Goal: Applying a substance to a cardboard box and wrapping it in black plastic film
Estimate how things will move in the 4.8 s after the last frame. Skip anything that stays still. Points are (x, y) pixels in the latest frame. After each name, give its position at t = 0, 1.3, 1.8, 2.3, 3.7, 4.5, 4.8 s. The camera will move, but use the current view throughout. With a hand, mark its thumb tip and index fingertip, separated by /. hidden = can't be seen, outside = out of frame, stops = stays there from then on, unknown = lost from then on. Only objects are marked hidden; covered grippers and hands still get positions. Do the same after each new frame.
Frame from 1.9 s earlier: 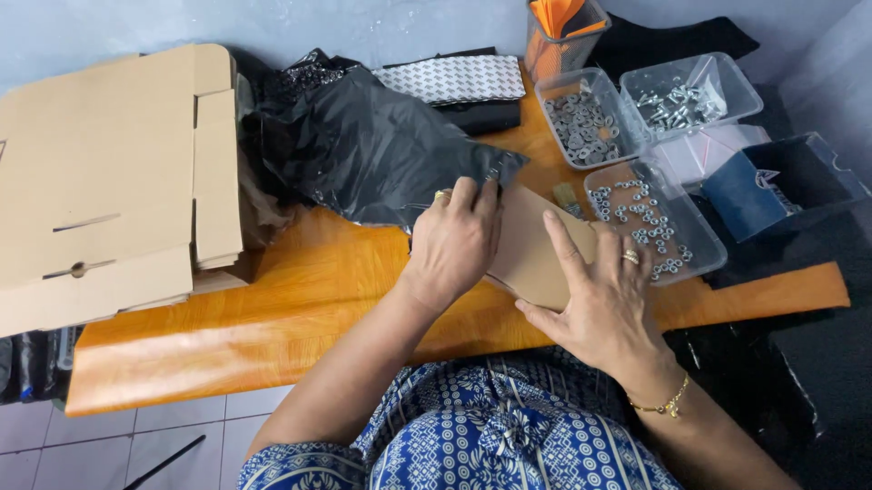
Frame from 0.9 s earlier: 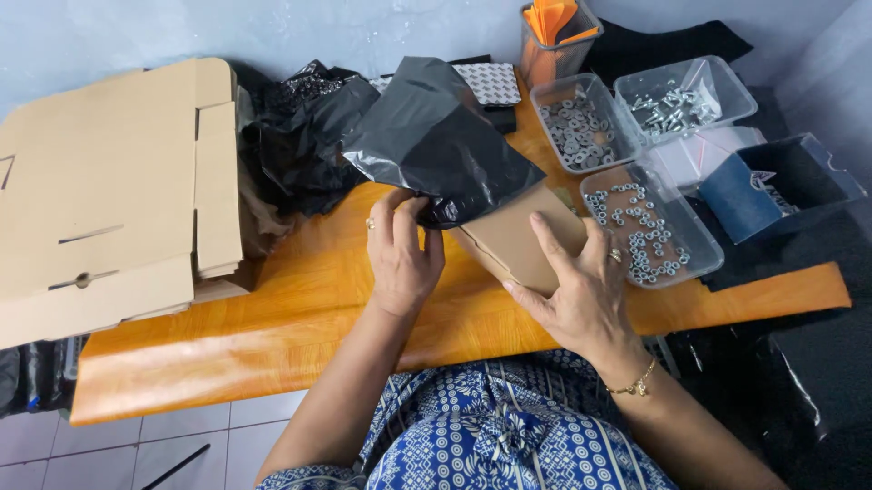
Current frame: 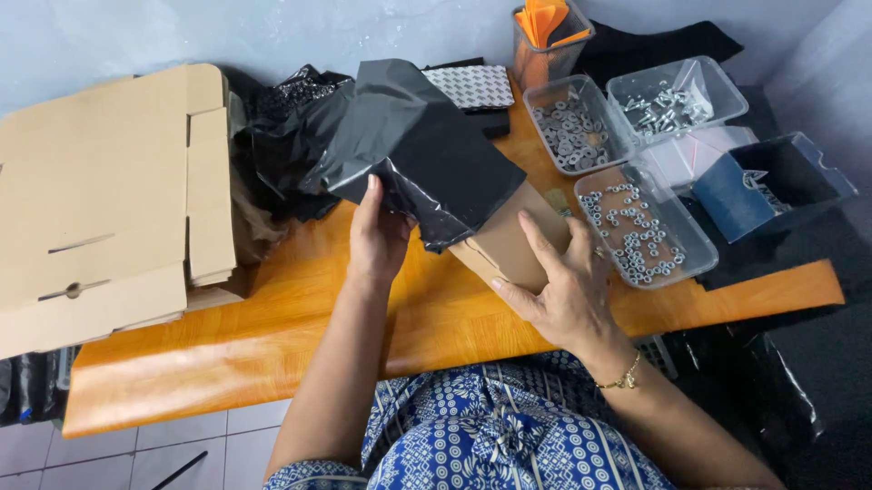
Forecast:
small brown cardboard box: (507, 238) (451, 299) (462, 344) (465, 328) (497, 395) (490, 404) (491, 387)
black plastic bag: (420, 152) (444, 183) (434, 224) (455, 218) (454, 272) (465, 285) (463, 269)
left hand: (377, 174)/(399, 182) (432, 211)/(410, 189) (451, 252)/(388, 227) (440, 254)/(389, 209) (453, 309)/(417, 269) (464, 315)/(424, 248) (470, 265)/(438, 218)
right hand: (497, 283)/(525, 213) (493, 226)/(529, 154) (493, 299)/(488, 256) (499, 236)/(509, 205) (507, 336)/(515, 282) (506, 333)/(500, 264) (482, 265)/(483, 202)

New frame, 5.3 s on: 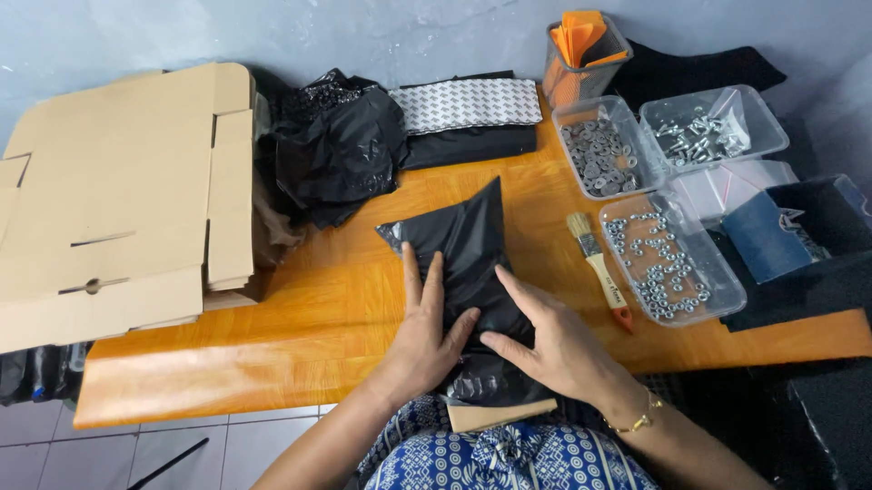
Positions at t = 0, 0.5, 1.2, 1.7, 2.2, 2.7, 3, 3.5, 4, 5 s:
small brown cardboard box: (499, 414) (511, 301) hidden hidden hidden hidden hidden hidden hidden hidden
black plastic bag: (466, 279) (420, 242) (438, 243) (401, 233) (403, 230) (406, 228) (445, 210) (443, 212) (419, 233) (398, 210)
left hand: (476, 314)/(438, 255) (435, 310)/(408, 253) (490, 299)/(446, 195) (481, 252)/(428, 165) (486, 250)/(435, 157) (487, 277)/(440, 164) (475, 275)/(430, 169) (450, 279)/(415, 177) (467, 290)/(430, 178) (449, 246)/(396, 164)
right hand: (486, 339)/(496, 269) (477, 213)/(481, 168) (522, 218)/(543, 183) (467, 196)/(486, 174) (494, 182)/(501, 186) (495, 180)/(494, 160) (539, 155)/(538, 141) (545, 154)/(540, 148) (500, 181)/(500, 196) (478, 224)/(495, 216)

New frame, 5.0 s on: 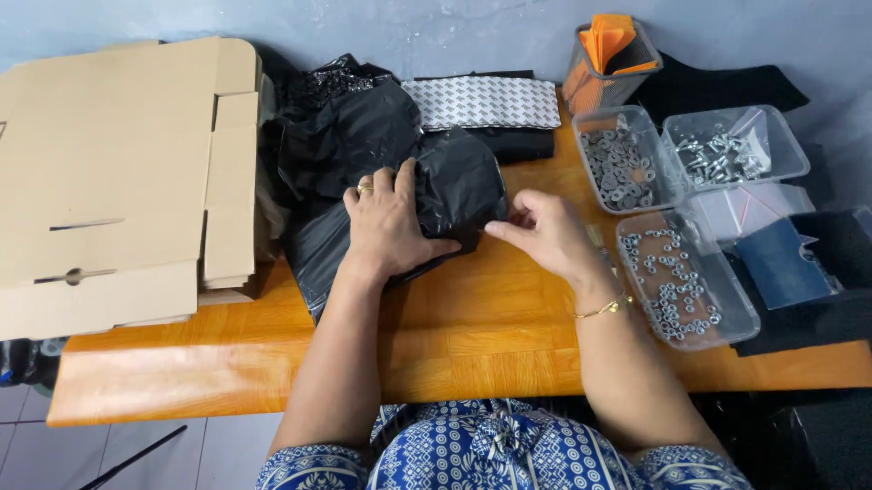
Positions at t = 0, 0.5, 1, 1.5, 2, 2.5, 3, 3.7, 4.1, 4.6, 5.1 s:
black plastic bag: (409, 211) (408, 209) (432, 213) (452, 232) (449, 242) (460, 266) (462, 278) (479, 208) (463, 216) (457, 223) (464, 216)
left hand: (460, 253)/(409, 163) (454, 249)/(400, 159) (454, 214)/(391, 132) (430, 211)/(413, 204) (432, 211)/(414, 216) (439, 233)/(412, 239) (425, 246)/(417, 242) (373, 172)/(370, 164) (366, 170)/(363, 168) (339, 150)/(337, 160) (352, 142)/(341, 137)
right hand: (491, 231)/(508, 224) (484, 228)/(502, 222) (541, 200)/(536, 205) (423, 267)/(419, 246) (496, 195)/(506, 161) (519, 186)/(534, 197) (522, 172)/(500, 181) (573, 146)/(577, 166) (551, 163)/(555, 175) (529, 221)/(529, 194) (536, 197)/(545, 190)

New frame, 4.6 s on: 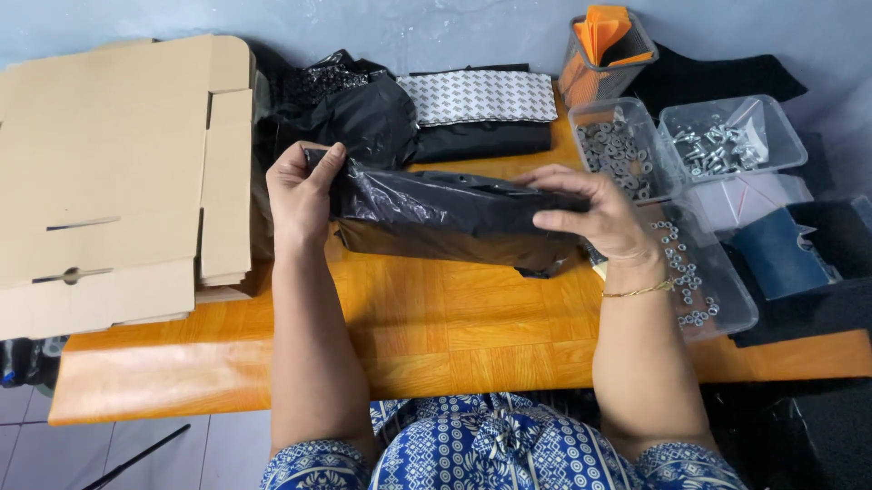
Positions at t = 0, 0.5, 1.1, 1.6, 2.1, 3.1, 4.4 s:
black plastic bag: (456, 218) (464, 211) (469, 217) (478, 201) (471, 217) (452, 195) (475, 205)
left hand: (338, 146)/(336, 156) (351, 138)/(339, 133) (361, 146)/(362, 157) (382, 151)/(375, 149) (354, 148)/(361, 160) (357, 147)/(348, 150) (399, 157)/(393, 149)
right hand: (529, 215)/(529, 188) (536, 190)/(545, 183) (534, 200)/(540, 200) (559, 164)/(565, 193) (561, 163)/(559, 187) (533, 157)/(543, 149) (559, 160)/(572, 160)

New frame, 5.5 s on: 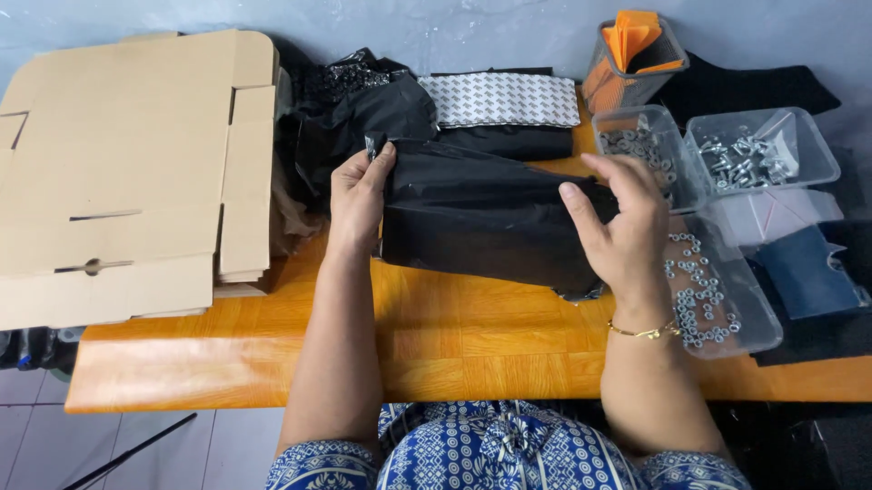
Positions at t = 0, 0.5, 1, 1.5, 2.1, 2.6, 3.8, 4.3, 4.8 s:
black plastic bag: (486, 218) (496, 233) (496, 229) (497, 236) (507, 239) (508, 231) (504, 235) (505, 231) (509, 248)
left hand: (386, 154)/(393, 170) (426, 190)/(410, 169) (412, 161)/(402, 169) (421, 180)/(399, 157) (460, 193)/(460, 176) (450, 196)/(453, 185) (422, 224)/(414, 210) (406, 162)/(403, 172) (398, 191)/(387, 193)
right hand: (565, 183)/(583, 155) (564, 204)/(566, 206) (572, 184)/(571, 194) (561, 200)/(564, 199) (571, 203)/(568, 204) (585, 189)/(587, 201) (591, 179)/(595, 208) (590, 175)/(593, 199) (573, 195)/(575, 197)

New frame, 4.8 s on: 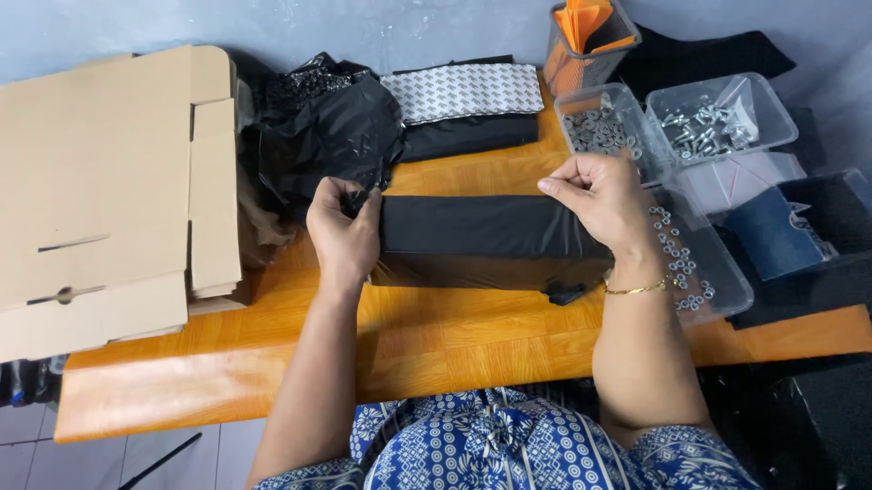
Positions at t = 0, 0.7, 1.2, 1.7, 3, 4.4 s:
black plastic bag: (484, 240) (487, 241) (472, 246) (467, 246) (432, 261) (442, 266)
left hand: (370, 193)/(358, 197) (372, 195)/(359, 205) (368, 198)/(357, 199) (318, 161)/(310, 169) (345, 215)/(342, 254) (427, 241)/(378, 247)
right hand: (541, 181)/(544, 183) (391, 314)/(394, 237) (524, 280)/(527, 202) (529, 278)/(530, 206) (476, 228)/(492, 208) (485, 243)/(518, 187)

